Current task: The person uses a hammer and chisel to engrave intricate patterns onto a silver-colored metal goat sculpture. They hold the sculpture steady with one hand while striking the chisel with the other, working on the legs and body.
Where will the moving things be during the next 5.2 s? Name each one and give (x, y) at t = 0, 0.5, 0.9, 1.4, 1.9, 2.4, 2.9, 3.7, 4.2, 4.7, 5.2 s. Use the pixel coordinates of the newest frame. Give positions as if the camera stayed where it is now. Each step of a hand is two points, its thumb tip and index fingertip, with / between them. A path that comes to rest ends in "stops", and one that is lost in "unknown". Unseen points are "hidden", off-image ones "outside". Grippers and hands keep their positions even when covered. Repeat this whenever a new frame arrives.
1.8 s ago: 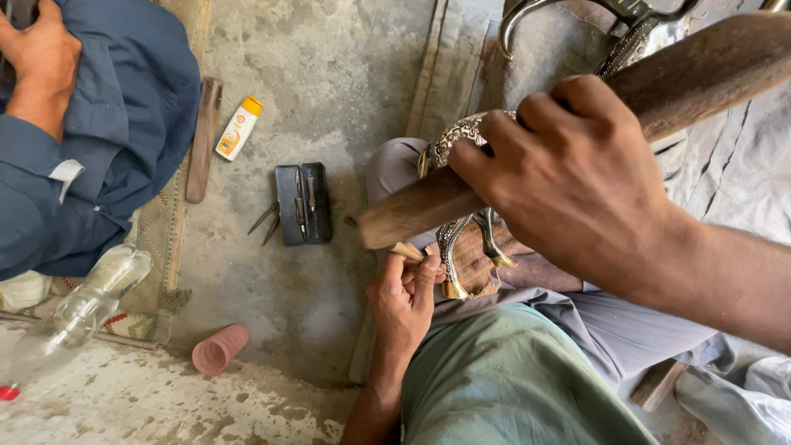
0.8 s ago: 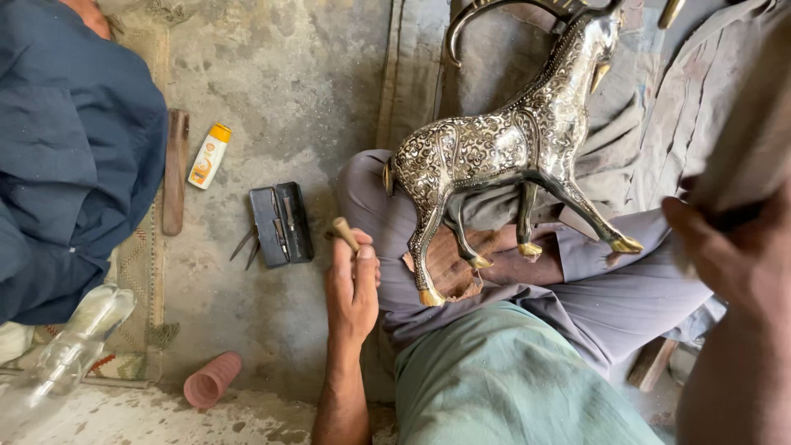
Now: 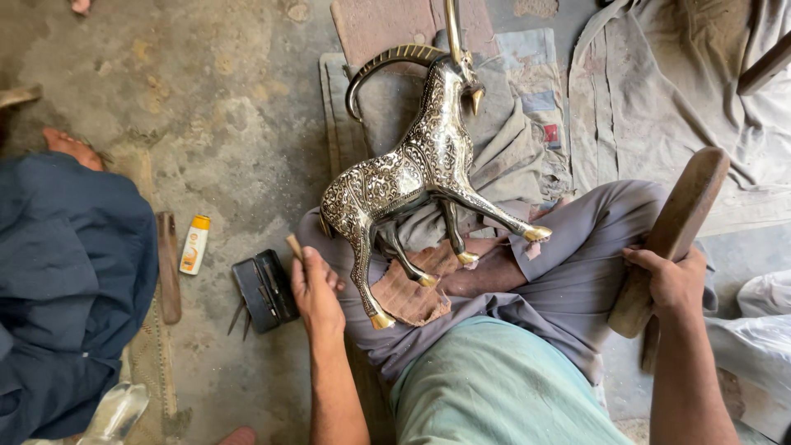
engraved silver goat sculpture: (405, 176) (405, 176) (391, 199) (381, 223) (405, 228) stops
flat wooden mallet stick: (670, 241) (650, 262) (558, 213) (517, 109) (553, 152) (610, 222) (649, 132) (647, 119) (636, 136) stops
small metal chisel: (298, 251) (288, 191) (286, 221) (330, 301) (320, 262) (459, 106) (506, 100) (507, 108) (498, 108) (510, 125) (499, 118)
left hand: (307, 249)/(319, 259) (297, 185)/(308, 181) (299, 221)/(303, 231) (341, 297)/(354, 304) (339, 263)/(328, 255) (484, 128)/(463, 111) (510, 126)/(504, 91) (509, 131)/(510, 98) (499, 132)/(502, 98) (486, 139)/(513, 113) (488, 140)/(504, 107)
right hand: (633, 254)/(637, 253) (616, 256)/(621, 253) (518, 221)/(532, 216) (483, 142)/(498, 129) (520, 170)/(538, 155) (582, 243)/(603, 219) (620, 156)/(652, 119) (652, 134)/(663, 98) (641, 155)/(644, 123) (636, 151)/(651, 118) (623, 154)/(633, 124)

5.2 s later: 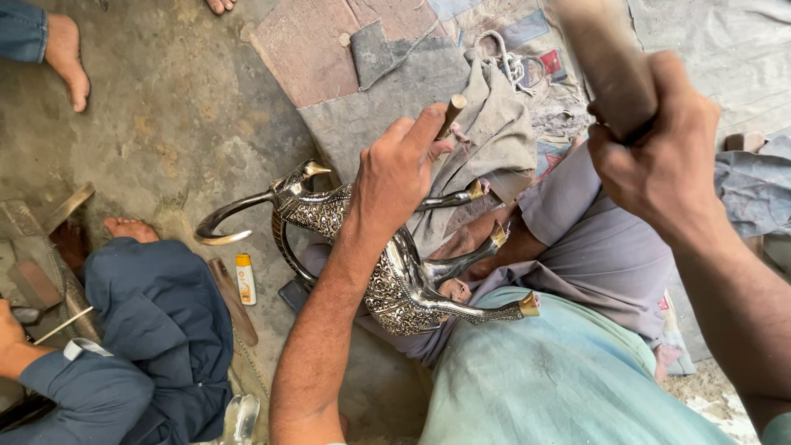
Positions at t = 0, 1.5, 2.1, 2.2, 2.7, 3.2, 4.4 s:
flat wooden mallet stick: (624, 93) (583, 130) (592, 127) (592, 118) (586, 123) (581, 133) (543, 142)
small metal chisel: (449, 120) (444, 131) (448, 137) (447, 134) (439, 135) (438, 140) (431, 145)
left hand: (446, 146)/(448, 109) (436, 154)/(440, 118) (436, 160)/(439, 127) (434, 162)/(439, 128) (428, 165)/(432, 131) (428, 167)/(432, 133) (428, 172)/(426, 144)
right hand: (612, 123)/(616, 81) (591, 139)/(592, 99) (593, 142)/(598, 107) (585, 145)/(603, 107) (584, 149)/(591, 114) (590, 147)/(598, 105) (541, 166)/(563, 124)

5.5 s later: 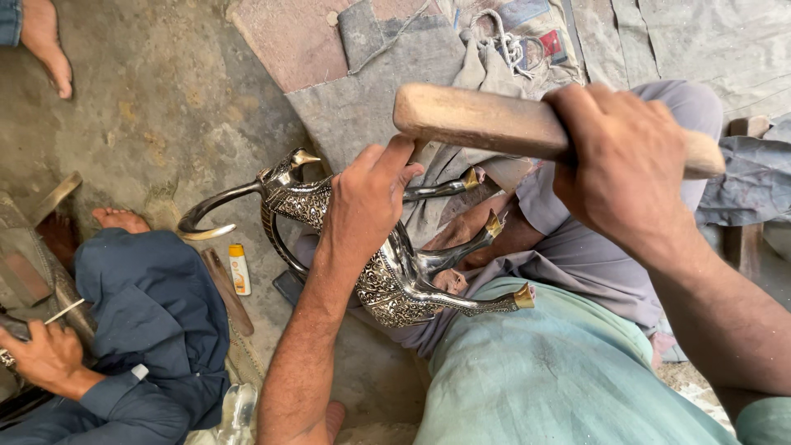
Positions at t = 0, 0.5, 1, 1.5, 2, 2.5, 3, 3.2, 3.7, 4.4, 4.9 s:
flat wooden mallet stick: (556, 132) (558, 115) (542, 109) (540, 110) (535, 112) (543, 103) (547, 97) (548, 96) (538, 101) (541, 139) (529, 140)
small metal chisel: (417, 150) (413, 146) (405, 144) (399, 150) (400, 151) (402, 154) (400, 151) (398, 152) (400, 153) (403, 167) (402, 168)
left hand: (421, 170)/(412, 133) (415, 171)/(407, 138) (412, 171)/(400, 136) (411, 174)/(399, 140) (407, 177)/(394, 148) (410, 182)/(396, 148) (408, 182)/(391, 150) (407, 180)/(389, 150) (405, 184)/(392, 154) (406, 187)/(396, 158) (402, 188)/(396, 160)
right hand: (563, 150)/(565, 111) (564, 134)/(564, 101) (561, 142)/(568, 88) (550, 145)/(552, 85) (555, 142)/(554, 83) (560, 139)/(549, 96) (544, 139)/(548, 104) (557, 137)/(547, 97) (537, 145)/(542, 107) (550, 148)/(544, 108) (543, 154)/(532, 114)

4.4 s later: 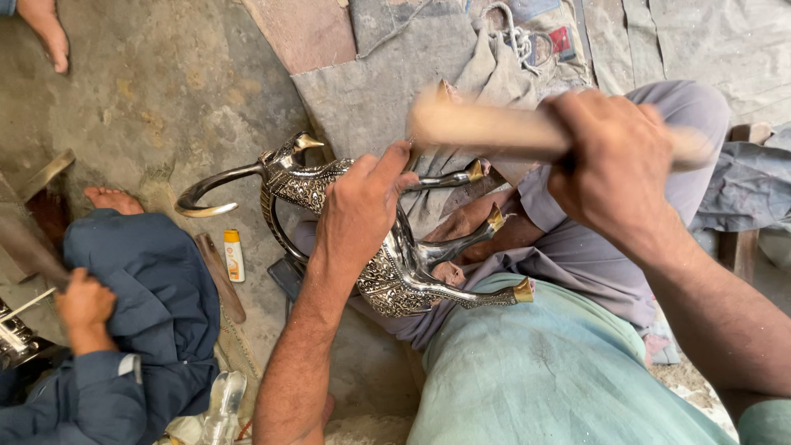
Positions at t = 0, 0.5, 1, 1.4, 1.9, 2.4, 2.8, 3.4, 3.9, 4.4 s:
flat wooden mallet stick: (556, 133) (545, 133) (557, 117) (569, 111) (539, 125) (551, 108) (515, 110) (549, 123) (560, 117) (566, 120)
small metal chisel: (413, 155) (411, 155) (402, 248) (398, 160) (402, 157) (389, 164) (394, 157) (392, 161) (386, 165) (385, 170)
left hand: (414, 175)/(406, 144) (409, 176)/(406, 146) (401, 210)/(401, 195) (411, 178)/(394, 143) (410, 176)/(400, 140) (408, 178)/(386, 147) (401, 180)/(387, 148) (402, 187)/(386, 153) (400, 190)/(380, 161) (401, 196)/(379, 171)
right hand: (566, 143)/(562, 101) (558, 148)/(551, 107) (570, 136)/(575, 100) (568, 141)/(585, 101) (548, 149)/(551, 97) (535, 139)/(557, 96) (534, 138)/(544, 92) (544, 137)/(531, 96) (546, 134)/(528, 93) (550, 127)/(535, 102)

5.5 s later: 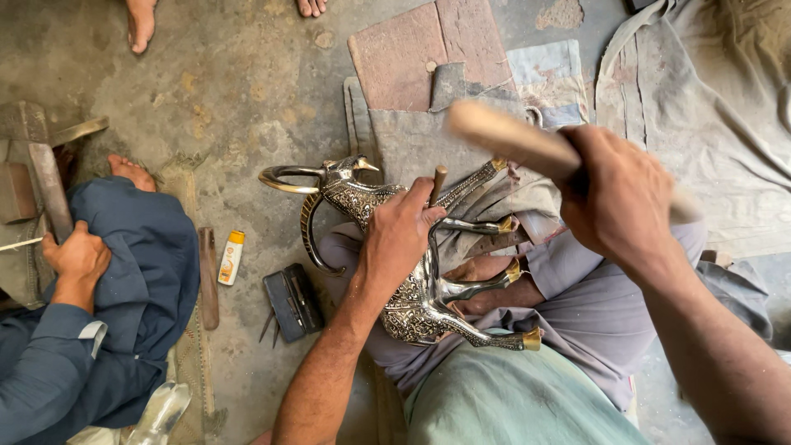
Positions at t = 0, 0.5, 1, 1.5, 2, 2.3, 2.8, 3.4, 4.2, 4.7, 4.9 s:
flat wooden mallet stick: (569, 161) (544, 152) (544, 148) (567, 173) (538, 181) (564, 191) (511, 169) (499, 170) (554, 177) (639, 155) (667, 138)
small metal chisel: (436, 188) (431, 191) (427, 195) (424, 207) (423, 206) (421, 211) (415, 209) (415, 211) (405, 206) (469, 120) (500, 120)
left hand: (444, 208)/(431, 187) (443, 209)/(428, 188) (439, 212)/(430, 179) (438, 214)/(429, 189) (436, 215)/(426, 195) (436, 214)/(421, 205) (433, 216)/(417, 213) (432, 219)/(416, 219) (425, 215)/(409, 214) (488, 142)/(476, 120) (513, 145)/(502, 104)
right hand: (567, 176)/(568, 141) (563, 174)/(557, 139) (563, 184)/(554, 141) (558, 186)/(553, 140) (559, 203)/(542, 157) (552, 196)/(536, 165) (528, 178)/(520, 152) (526, 184)/(509, 149) (537, 188)/(530, 153) (613, 211)/(653, 166) (649, 180)/(690, 126)

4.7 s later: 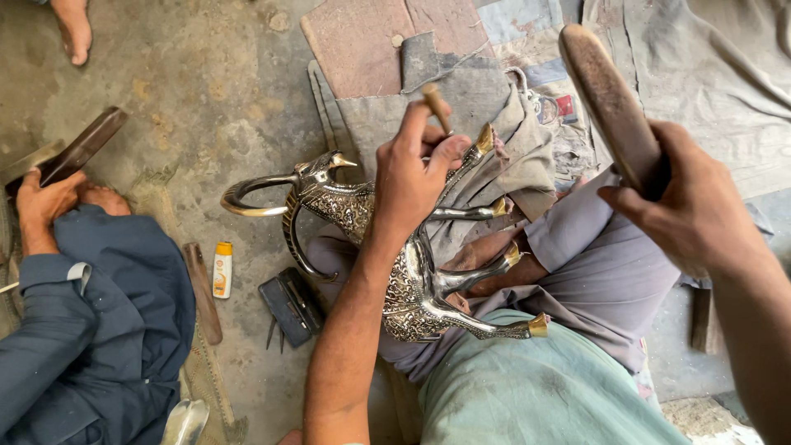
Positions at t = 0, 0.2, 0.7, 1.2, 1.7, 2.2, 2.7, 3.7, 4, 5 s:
flat wooden mallet stick: (628, 130) (658, 112) (675, 79) (656, 81) (659, 117) (664, 144) (653, 100) (649, 101) (630, 115) (604, 117)
small metal chisel: (439, 114) (472, 111) (481, 113) (491, 117) (502, 129) (472, 114) (479, 125) (475, 127) (474, 127) (460, 143)
left hand: (462, 136)/(447, 113) (489, 137)/(473, 93) (491, 142)/(481, 105) (496, 147)/(492, 104) (483, 146)/(504, 118) (484, 140)/(479, 109) (493, 145)/(480, 114) (483, 153)/(477, 119) (481, 153)/(474, 122) (471, 166)/(457, 136)
right hand: (604, 194)/(644, 139) (641, 160)/(681, 96) (677, 111)/(699, 60) (661, 115)/(675, 57) (670, 143)/(689, 83) (676, 177)/(688, 130) (693, 131)/(693, 74) (653, 113)/(640, 75) (650, 125)/(630, 82) (637, 143)/(621, 99)

